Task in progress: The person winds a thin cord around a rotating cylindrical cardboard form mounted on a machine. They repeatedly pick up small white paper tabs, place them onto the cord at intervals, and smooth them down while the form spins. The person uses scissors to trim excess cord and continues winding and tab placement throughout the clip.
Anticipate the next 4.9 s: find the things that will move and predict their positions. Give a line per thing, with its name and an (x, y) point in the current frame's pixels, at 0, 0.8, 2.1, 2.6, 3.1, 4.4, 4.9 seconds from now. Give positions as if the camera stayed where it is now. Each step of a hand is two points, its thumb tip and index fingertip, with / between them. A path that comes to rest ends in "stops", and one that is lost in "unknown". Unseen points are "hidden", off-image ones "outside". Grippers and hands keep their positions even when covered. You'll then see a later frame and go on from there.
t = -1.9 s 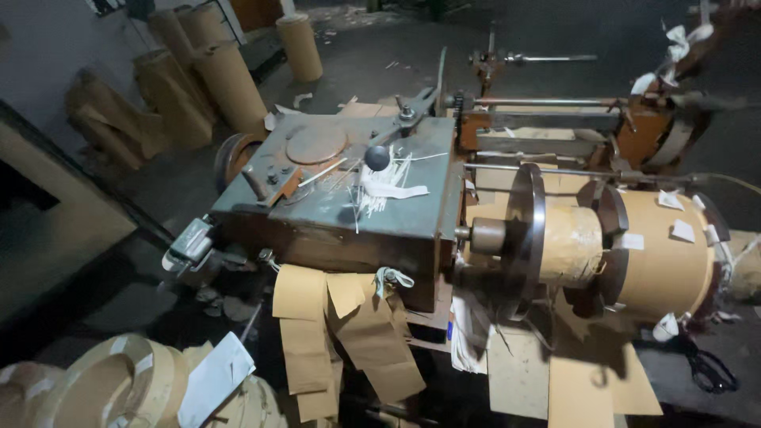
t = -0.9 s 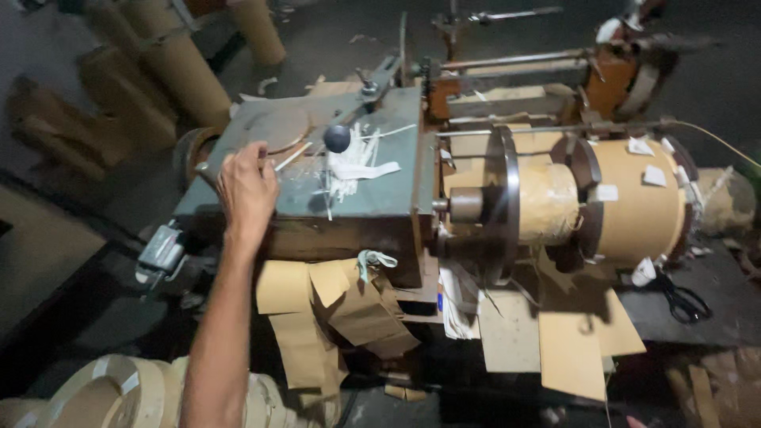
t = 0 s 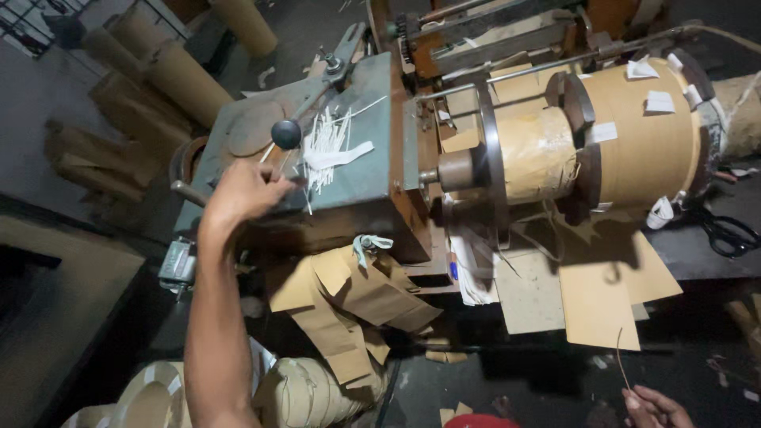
thin tan cord: (621, 363) (594, 368) (580, 382) (612, 395) (617, 400) (619, 415) (632, 422)
thin white sleeve tube: hidden hidden (506, 326) (513, 333) (519, 341) (566, 335) (593, 341)
white cloth tape strip: (339, 156) (314, 149) hidden hidden hidden hidden hidden
left hand: (291, 185)/(276, 189) (264, 156)/(252, 154) (534, 354)/(539, 352) (554, 361)/(556, 356) (564, 367)/(566, 362) (587, 360)/(594, 367) (612, 374)/(625, 380)
right hand: (623, 382)/(631, 377) (607, 402)/(610, 392) (618, 422)/(605, 393) outside/(650, 414) outside/(655, 418) outside/(648, 422) outside

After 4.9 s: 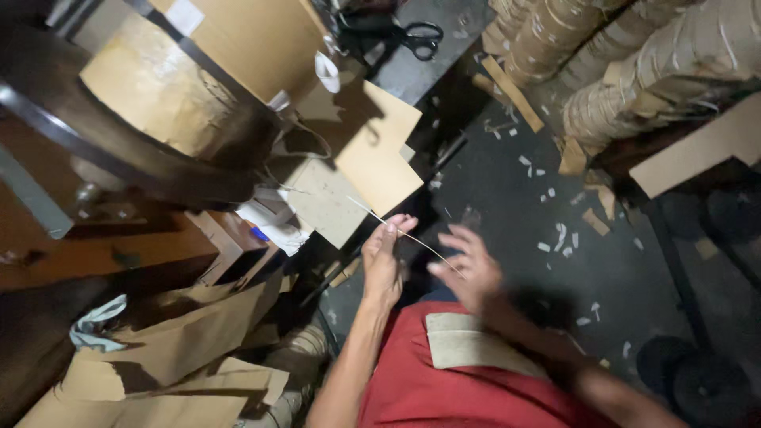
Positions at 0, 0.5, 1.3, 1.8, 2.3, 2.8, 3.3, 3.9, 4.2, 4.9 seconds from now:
brown wound coil on cylindrical form: (250, 45) (250, 45) (250, 45) (250, 45) (250, 45) (250, 45) (250, 45) (250, 45) (250, 45) outside
thin tan cord: (426, 246) (435, 247) (383, 203) (387, 200) (382, 203) (385, 204) (469, 171) (359, 49) outside (379, 62)
thin white sleeve tube: (369, 210) (388, 212) (417, 227) (430, 228) (430, 231) (455, 228) (508, 190) hidden hidden hidden
left hand: (394, 226)/(406, 219) (401, 222)/(417, 217) (403, 214)/(418, 208) (412, 209)/(424, 205) (385, 197)/(402, 195) (434, 229)/(435, 206) (496, 197)/(484, 188) (251, 117)/(212, 66) (220, 114)/(157, 40) (122, 125)/(62, 127)
right hand: (438, 262)/(452, 229) (455, 264)/(464, 245) (444, 249)/(454, 234) (443, 242)/(451, 217) (455, 245)/(469, 228) (466, 231)/(478, 217) (494, 192)/(500, 166) (501, 88)/(501, 41) (316, 108)/(278, 43) (375, 10)/(345, 29)

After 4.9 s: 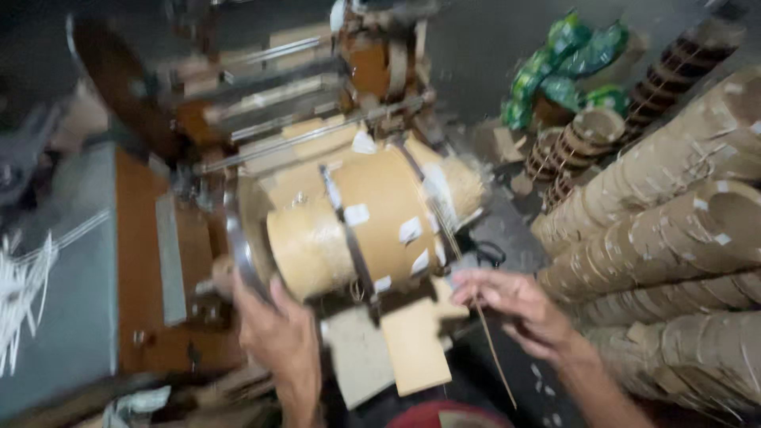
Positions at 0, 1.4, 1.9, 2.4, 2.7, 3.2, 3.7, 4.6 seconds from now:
thin tan cord: (482, 321) (392, 46) (393, 48) (392, 50) (396, 40) (391, 61) (411, 71) (426, 108)
left hand: (277, 288)/(240, 276) (452, 219)/(368, 176) (452, 223)/(369, 179) (457, 225)/(371, 180) (454, 225)/(371, 180) (464, 246)/(374, 187) (458, 266)/(380, 206) (464, 265)/(387, 219)
right hand: (496, 293)/(463, 283) (418, 95)/(412, 90) (420, 97)/(413, 92) (421, 105)/(413, 101) (416, 89)/(410, 83) (415, 115)/(410, 113) (429, 128)/(425, 125) (441, 178)/(434, 171)

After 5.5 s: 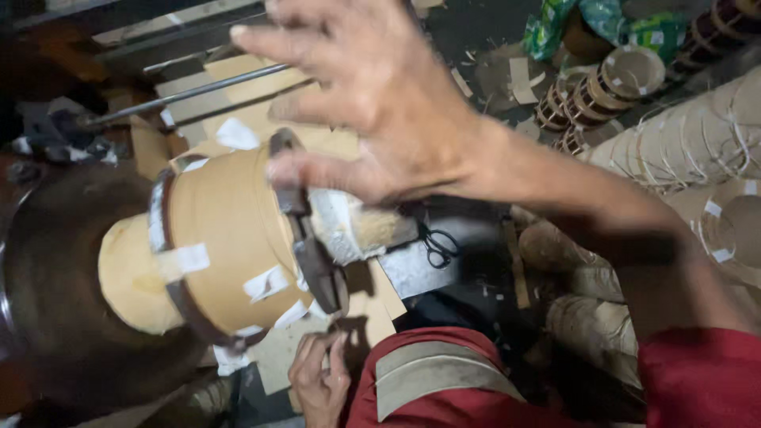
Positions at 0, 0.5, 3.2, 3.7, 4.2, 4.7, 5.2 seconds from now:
thin tan cord: (268, 214) (268, 214) (268, 214) (268, 214) (268, 214) (268, 214) (333, 338)
thin white sleeve tube: hidden hidden hidden outside outside (392, 426) outside
left hand: (336, 342)/(336, 337) (348, 340)/(346, 343) outside outside outside (334, 413)/(331, 393) (351, 377)/(361, 372)
right hand: (298, 181)/(285, 128) (449, 253)/(445, 239) (322, 379)/(316, 362) (335, 397)/(328, 378) outside/(325, 406) (391, 392)/(390, 373) (371, 414)/(383, 395)

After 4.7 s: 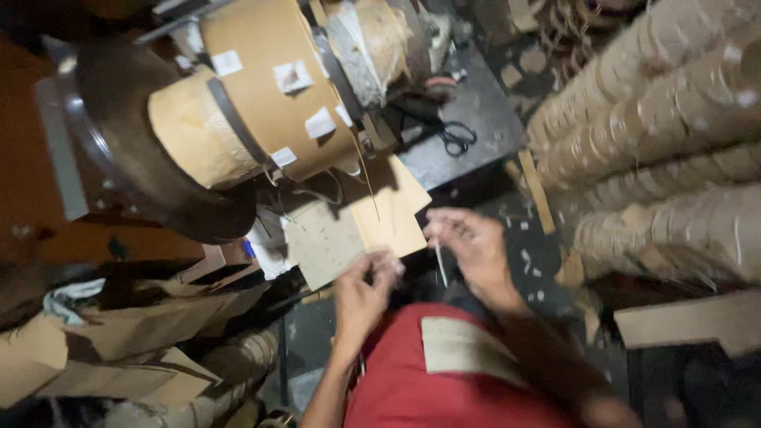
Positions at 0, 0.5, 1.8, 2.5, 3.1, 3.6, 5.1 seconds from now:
thin tan cord: (370, 190) (374, 187) (366, 183) (373, 178) (380, 197) (383, 196) (364, 145)
thin white sleeve tube: (440, 262) (425, 278) (413, 245) (403, 234) (401, 247) (401, 267) (384, 195)
left hand: (384, 261)/(379, 247) (395, 223)/(403, 223) (400, 228)/(405, 230) (395, 217)/(403, 214) (354, 144)/(365, 141) (358, 141)/(365, 136) (358, 139)/(365, 135)
right hand: (434, 230)/(431, 218) (418, 260)/(427, 244) (418, 259)/(436, 247) (406, 238)/(435, 221) (408, 257)/(413, 244) (410, 242)/(411, 228) (401, 223)/(402, 207)

